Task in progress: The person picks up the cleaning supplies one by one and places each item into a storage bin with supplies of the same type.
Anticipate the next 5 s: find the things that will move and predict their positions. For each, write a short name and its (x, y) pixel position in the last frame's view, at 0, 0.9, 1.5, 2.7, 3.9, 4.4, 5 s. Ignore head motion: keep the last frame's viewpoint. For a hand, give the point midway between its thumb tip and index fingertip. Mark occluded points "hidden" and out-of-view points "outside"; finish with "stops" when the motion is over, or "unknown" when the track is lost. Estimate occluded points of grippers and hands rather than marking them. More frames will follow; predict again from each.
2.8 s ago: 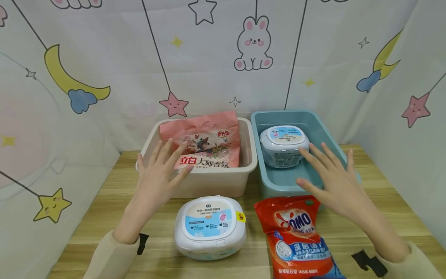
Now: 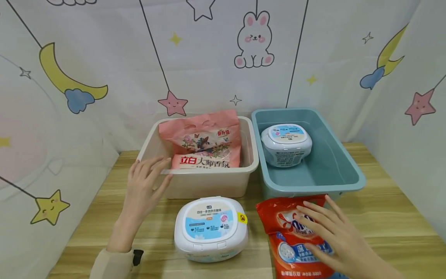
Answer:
right hand: (294, 230) (292, 245) (297, 258) (295, 269) (291, 266) (293, 266) (294, 269)

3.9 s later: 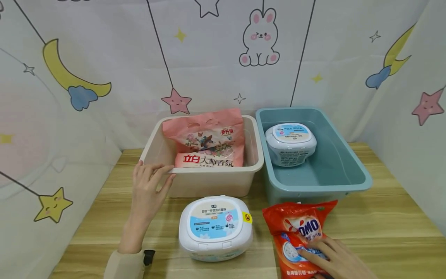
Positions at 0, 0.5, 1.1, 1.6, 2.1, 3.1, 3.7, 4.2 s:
red OMO detergent bag: (305, 243) (305, 244) (306, 245) (307, 244) (309, 243) (310, 237) (308, 230) (305, 220)
right hand: (296, 266) (297, 266) (299, 269) (300, 270) (304, 274) (304, 270) (303, 264) (301, 253)

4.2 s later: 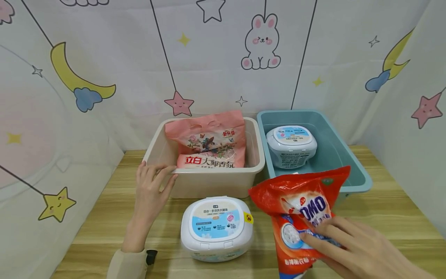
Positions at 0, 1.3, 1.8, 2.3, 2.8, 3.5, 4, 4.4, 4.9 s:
red OMO detergent bag: (305, 220) (295, 193) (283, 179) (274, 169) (265, 159) (256, 146) (250, 139) (240, 130) (230, 122)
right hand: (302, 252) (294, 216) (284, 204) (273, 192) (265, 181) (256, 168) (251, 161) (242, 153) (229, 142)

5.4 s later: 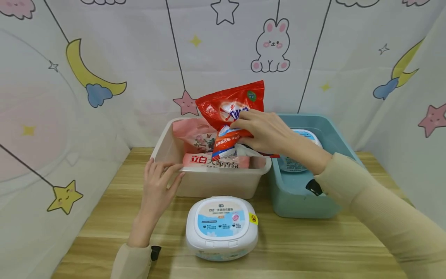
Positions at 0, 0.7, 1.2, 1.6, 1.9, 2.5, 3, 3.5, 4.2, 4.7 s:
red OMO detergent bag: (235, 123) (231, 126) (227, 130) (226, 134) (226, 137) (228, 143) (228, 148) (230, 150) stops
right hand: (230, 137) (224, 137) (219, 141) (219, 143) (220, 146) (221, 154) (223, 161) (228, 157) (231, 159) (237, 154)

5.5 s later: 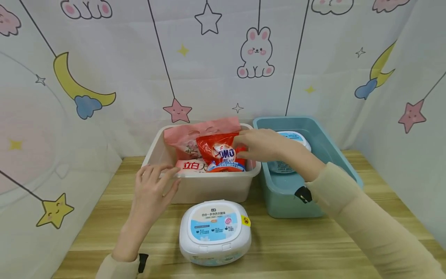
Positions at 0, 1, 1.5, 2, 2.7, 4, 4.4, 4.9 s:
left hand: (177, 175) (193, 182) (201, 186) (206, 191) (212, 203) (228, 225) (228, 227) unknown
right hand: (231, 155) (253, 159) (261, 160) (275, 159) (303, 156) (332, 160) (337, 161) (342, 164)

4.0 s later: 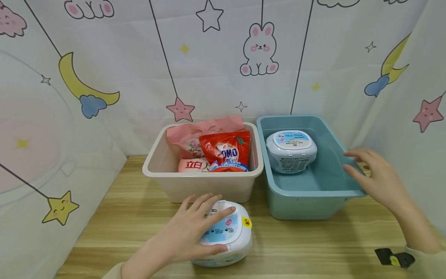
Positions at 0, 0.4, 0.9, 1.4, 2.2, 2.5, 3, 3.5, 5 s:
right hand: (338, 161) (344, 162) (349, 165) (349, 169) (350, 169) (351, 169) (354, 170) stops

